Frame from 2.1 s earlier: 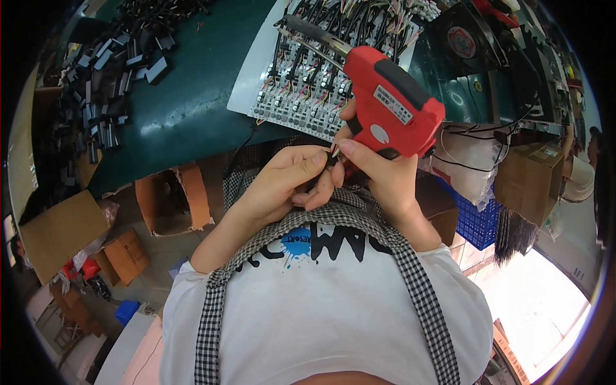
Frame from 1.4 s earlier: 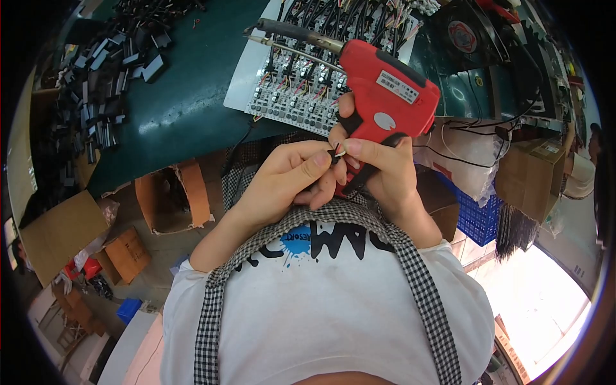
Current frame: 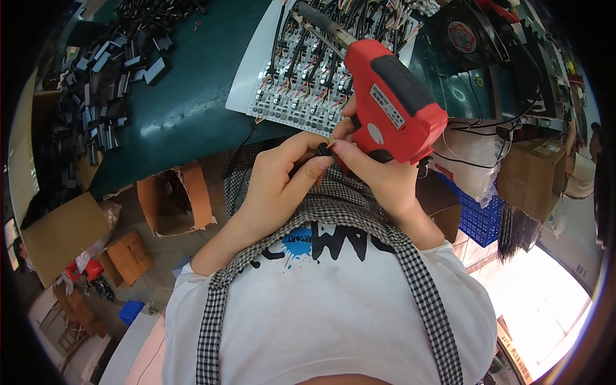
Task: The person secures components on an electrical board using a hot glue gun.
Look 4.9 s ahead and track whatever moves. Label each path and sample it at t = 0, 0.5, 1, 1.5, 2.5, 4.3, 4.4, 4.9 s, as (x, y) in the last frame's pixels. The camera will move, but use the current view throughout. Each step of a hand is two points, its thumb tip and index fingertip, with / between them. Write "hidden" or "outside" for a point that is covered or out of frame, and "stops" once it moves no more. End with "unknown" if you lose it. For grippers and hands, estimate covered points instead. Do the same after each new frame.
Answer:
red soldering gun: (390, 104) (390, 105) (387, 107) (386, 115) (420, 170) (416, 175) (417, 175) (423, 167)
short black cable with colored wires: (322, 150) (316, 143) (308, 155) (300, 151) (286, 134) (290, 133) stops
left hand: (328, 158)/(329, 149) (320, 153)/(312, 136) (317, 165)/(302, 141) (300, 156)/(297, 140) (278, 156)/(279, 135) stops
right hand: (335, 145)/(345, 109) (335, 140)/(343, 109) (331, 143)/(340, 109) (318, 156)/(328, 116) (418, 194)/(394, 169) (400, 215)/(394, 160) (402, 213)/(394, 158) (417, 197)/(395, 166)

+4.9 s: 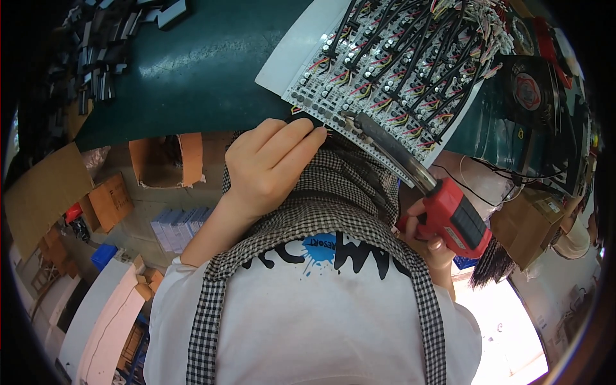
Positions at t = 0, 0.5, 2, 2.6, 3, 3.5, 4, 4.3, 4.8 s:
short black cable with colored wires: (325, 131) (323, 131) (314, 137) (319, 126) (315, 121) (305, 142) (304, 131) stops
left hand: (303, 149)/(315, 129) (305, 146)/(315, 130) (318, 138)/(312, 128) (314, 138)/(311, 121) (311, 140)/(309, 127) (299, 140)/(296, 120) (305, 143)/(307, 127) (310, 138)/(306, 128) (310, 136)/(306, 129)
right hand: (438, 245)/(420, 194) (443, 244)/(422, 195) (444, 244)/(422, 195) (442, 245)/(422, 196) (430, 247)/(427, 184) (446, 244)/(422, 197) (436, 251)/(420, 196) (421, 249)/(417, 202) (415, 246)/(426, 191)

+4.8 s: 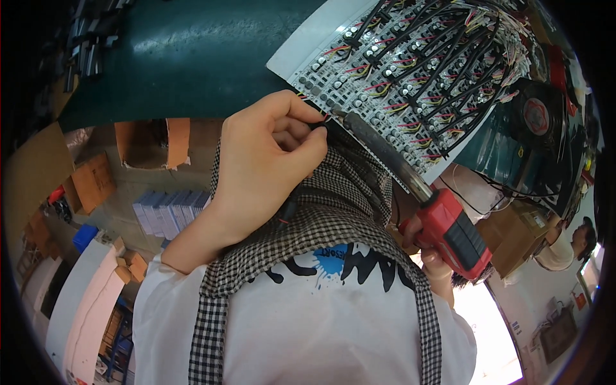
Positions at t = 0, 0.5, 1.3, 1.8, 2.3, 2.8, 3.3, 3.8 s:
left hand: (321, 134)/(316, 125) (321, 134)/(317, 125) (313, 130)/(314, 118) (310, 127)/(310, 99) (308, 127)/(294, 73) (314, 143)/(303, 79) (311, 142)/(306, 81) (316, 141)/(306, 85)
right hand: (413, 254)/(427, 200) (412, 252)/(424, 201) (423, 260)/(419, 202) (425, 255)/(430, 183) (431, 257)/(419, 209) (435, 261)/(424, 208) (430, 258)/(423, 203) (424, 252)/(427, 202)

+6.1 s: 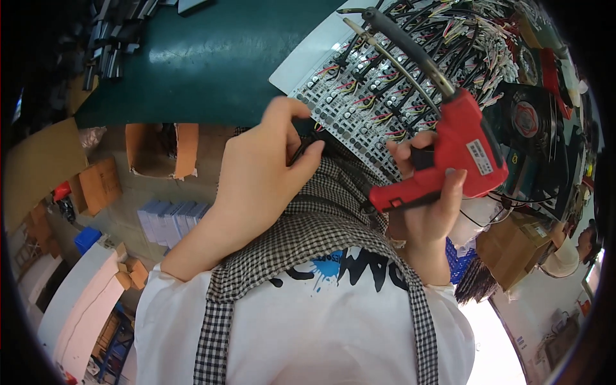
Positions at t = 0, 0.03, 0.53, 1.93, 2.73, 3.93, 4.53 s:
red soldering gun: (464, 146) (463, 144) (468, 163) (468, 206) (445, 107) (447, 108) (475, 169)
short black cable with colored wires: (308, 141) (307, 143) (303, 143) (312, 129) (298, 130) (309, 133) (309, 132)
left hand: (314, 145)/(304, 119) (314, 146)/(304, 124) (315, 135)/(306, 130) (306, 153)/(317, 129) (312, 126)/(301, 121) (311, 140)/(294, 144) (311, 139)/(293, 146)
right hand: (467, 175)/(431, 125) (466, 175)/(431, 124) (463, 196)/(429, 144) (458, 243)/(431, 190) (451, 128)/(400, 99) (449, 132)/(405, 97) (472, 205)/(434, 157)

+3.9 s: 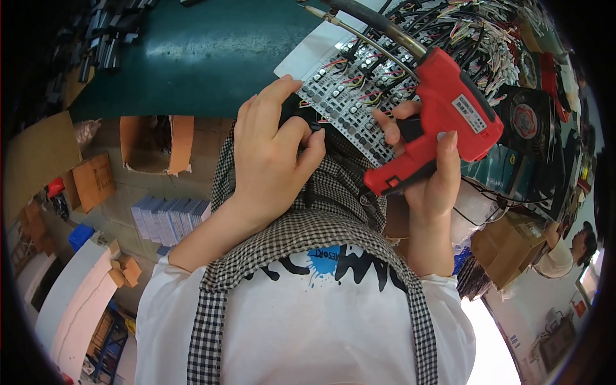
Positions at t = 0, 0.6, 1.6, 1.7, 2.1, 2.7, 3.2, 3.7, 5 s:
red soldering gun: (453, 109) (479, 169) (452, 203) (447, 201) (458, 203) (477, 212) (493, 214) (494, 214) (487, 225)
short black cable with colored wires: (314, 129) (312, 127) (314, 126) (314, 125) (316, 123) (320, 119) (312, 126) (312, 126) (300, 138)
right hand: (456, 132)/(411, 96) (477, 204)/(438, 156) (437, 233)/(424, 175) (433, 234)/(421, 176) (443, 237)/(424, 183) (464, 243)/(448, 187) (487, 232)/(477, 183) (489, 233)/(479, 189) (482, 240)/(478, 201)

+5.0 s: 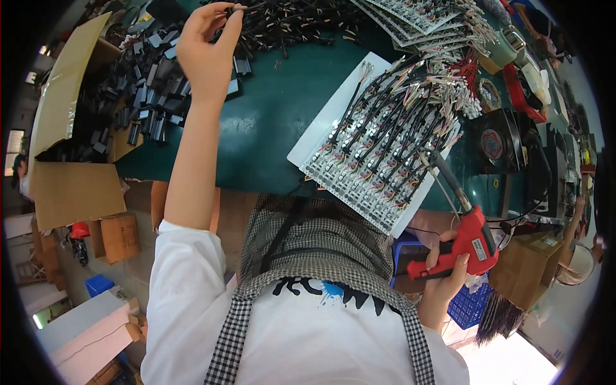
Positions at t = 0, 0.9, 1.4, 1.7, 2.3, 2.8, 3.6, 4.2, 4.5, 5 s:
red soldering gun: (473, 242) (422, 212) (422, 211) (420, 212) (431, 236) (422, 222) (415, 217) (439, 239) (438, 260) (432, 264)
short black cable with colored wires: (231, 12) (356, 229) (362, 234) (360, 235) (348, 240) (356, 234) (358, 232) (308, 192) (325, 207) (327, 202)
left hand: (235, 14)/(230, 6) (354, 229)/(358, 220) (361, 239)/(356, 226) (359, 241)/(354, 227) (352, 248)/(348, 233) (354, 239)/(351, 224) (357, 237)/(357, 226) (313, 196)/(312, 190) (329, 208)/(321, 205) (331, 206)/(324, 205)
right hand: (469, 254)/(461, 225) (375, 237)/(389, 209) (373, 238)/(391, 207) (374, 237)/(388, 208) (389, 237)/(441, 202) (371, 238)/(419, 185) (371, 237)/(410, 188) (404, 256)/(412, 226) (418, 279)/(412, 251) (417, 284)/(405, 258)

